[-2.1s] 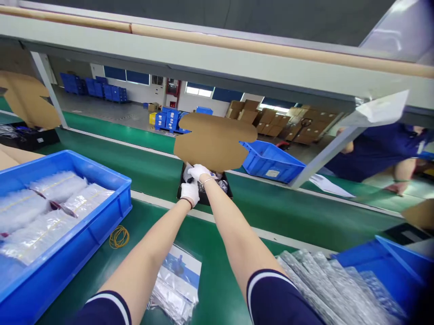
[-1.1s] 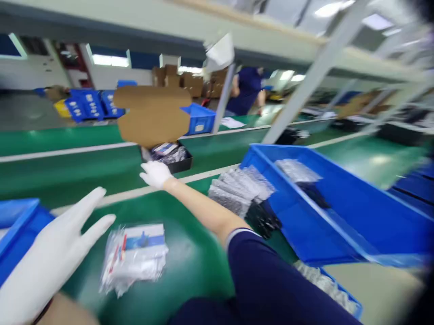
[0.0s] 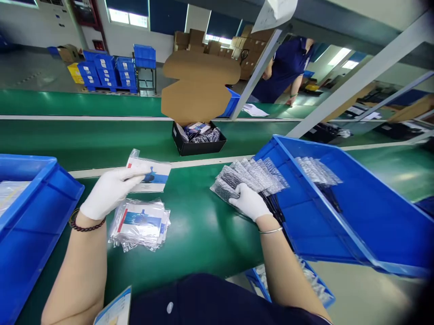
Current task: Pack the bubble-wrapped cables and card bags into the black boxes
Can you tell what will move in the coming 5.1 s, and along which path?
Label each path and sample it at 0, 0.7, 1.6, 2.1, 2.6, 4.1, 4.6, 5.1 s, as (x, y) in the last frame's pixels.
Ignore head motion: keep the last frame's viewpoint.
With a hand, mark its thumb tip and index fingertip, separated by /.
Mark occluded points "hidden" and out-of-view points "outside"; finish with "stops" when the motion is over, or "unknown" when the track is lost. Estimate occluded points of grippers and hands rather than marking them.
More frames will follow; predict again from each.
clear bag with blue and white card: (149, 173) (167, 188) (166, 182) (151, 149) (159, 158) (121, 147) (100, 138) (81, 131)
bubble-wrapped black cable: (227, 190) (156, 158) (154, 154) (130, 182) (149, 189) (167, 159) (163, 163) (161, 163)
left hand: (144, 177)/(148, 173) (156, 165)/(162, 166) (151, 161)/(159, 160) (143, 166)/(147, 161) (144, 163)/(152, 173) (112, 161)/(110, 158) unknown
right hand: (233, 199)/(236, 190) (166, 165)/(166, 163) (176, 155)/(167, 151) (186, 144)/(172, 147) (155, 189)/(148, 162) (164, 164)/(164, 160) (161, 170)/(160, 162) (160, 169)/(159, 160)

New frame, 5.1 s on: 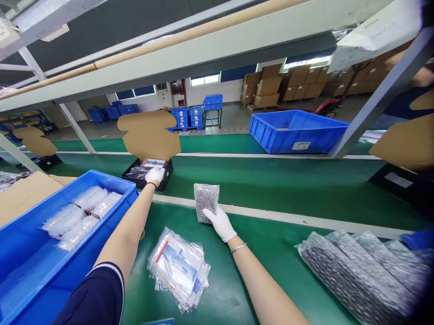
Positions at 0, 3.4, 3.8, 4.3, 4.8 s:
clear bag with blue and white card: (153, 164) hidden (215, 173) stops
bubble-wrapped black cable: (206, 202) (193, 172) hidden hidden hidden
clear bag with blue and white card: (178, 266) (178, 266) (183, 269) (205, 224) (190, 209)
bubble-wrapped black cable: (336, 280) (336, 280) (336, 280) (336, 280) (326, 267)
left hand: (167, 171)/(163, 172) (212, 186)/(206, 176) (220, 178)/(216, 174) (203, 222)/(203, 226) (186, 209)/(192, 205)
right hand: (204, 209)/(206, 198) (194, 170)/(196, 171) (186, 265)/(193, 241) (222, 223)/(223, 228) (342, 296)/(348, 284)

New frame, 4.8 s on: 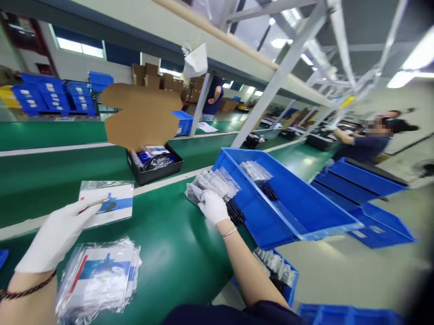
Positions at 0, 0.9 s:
clear bag with blue and white card: (107, 202) (136, 218)
bubble-wrapped black cable: (198, 193) (111, 188)
left hand: (101, 207)/(108, 200) (112, 191)/(124, 188)
right hand: (204, 202)/(204, 196) (127, 203)/(121, 188)

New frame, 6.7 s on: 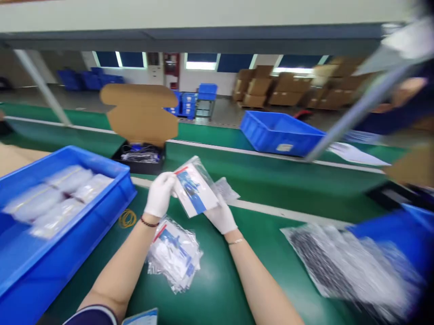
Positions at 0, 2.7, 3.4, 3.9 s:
clear bag with blue and white card: (195, 187) (197, 154) (197, 154) hidden
bubble-wrapped black cable: (225, 190) (179, 161) hidden hidden
clear bag with blue and white card: (174, 251) (174, 251) (205, 217) (198, 194)
bubble-wrapped black cable: (313, 260) (313, 260) (313, 260) (310, 252)
left hand: (174, 176)/(176, 177) (188, 176)/(186, 169) (197, 217)/(200, 218) (192, 195)/(197, 192)
right hand: (216, 192)/(206, 190) (175, 166)/(178, 163) (209, 215)/(209, 220) (311, 265)/(329, 260)

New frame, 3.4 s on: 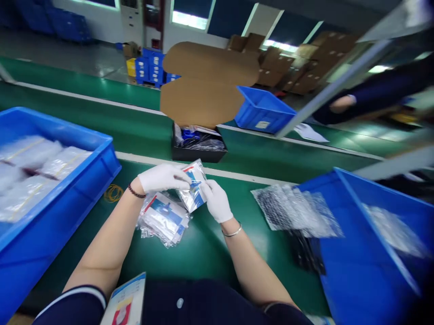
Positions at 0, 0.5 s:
clear bag with blue and white card: (193, 185) (189, 165)
left hand: (190, 185)/(192, 185) (185, 164)/(189, 162)
right hand: (198, 183)/(197, 187) (270, 213)/(282, 209)

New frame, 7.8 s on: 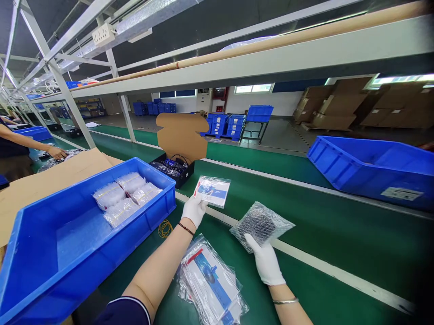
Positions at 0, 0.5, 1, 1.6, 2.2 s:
clear bag with blue and white card: (212, 190) (200, 164) (207, 171) (240, 178) (240, 178)
left hand: (201, 194)/(202, 193) (180, 162)/(180, 159) (191, 160)/(186, 158) (223, 188)/(219, 192) (195, 182)/(197, 176)

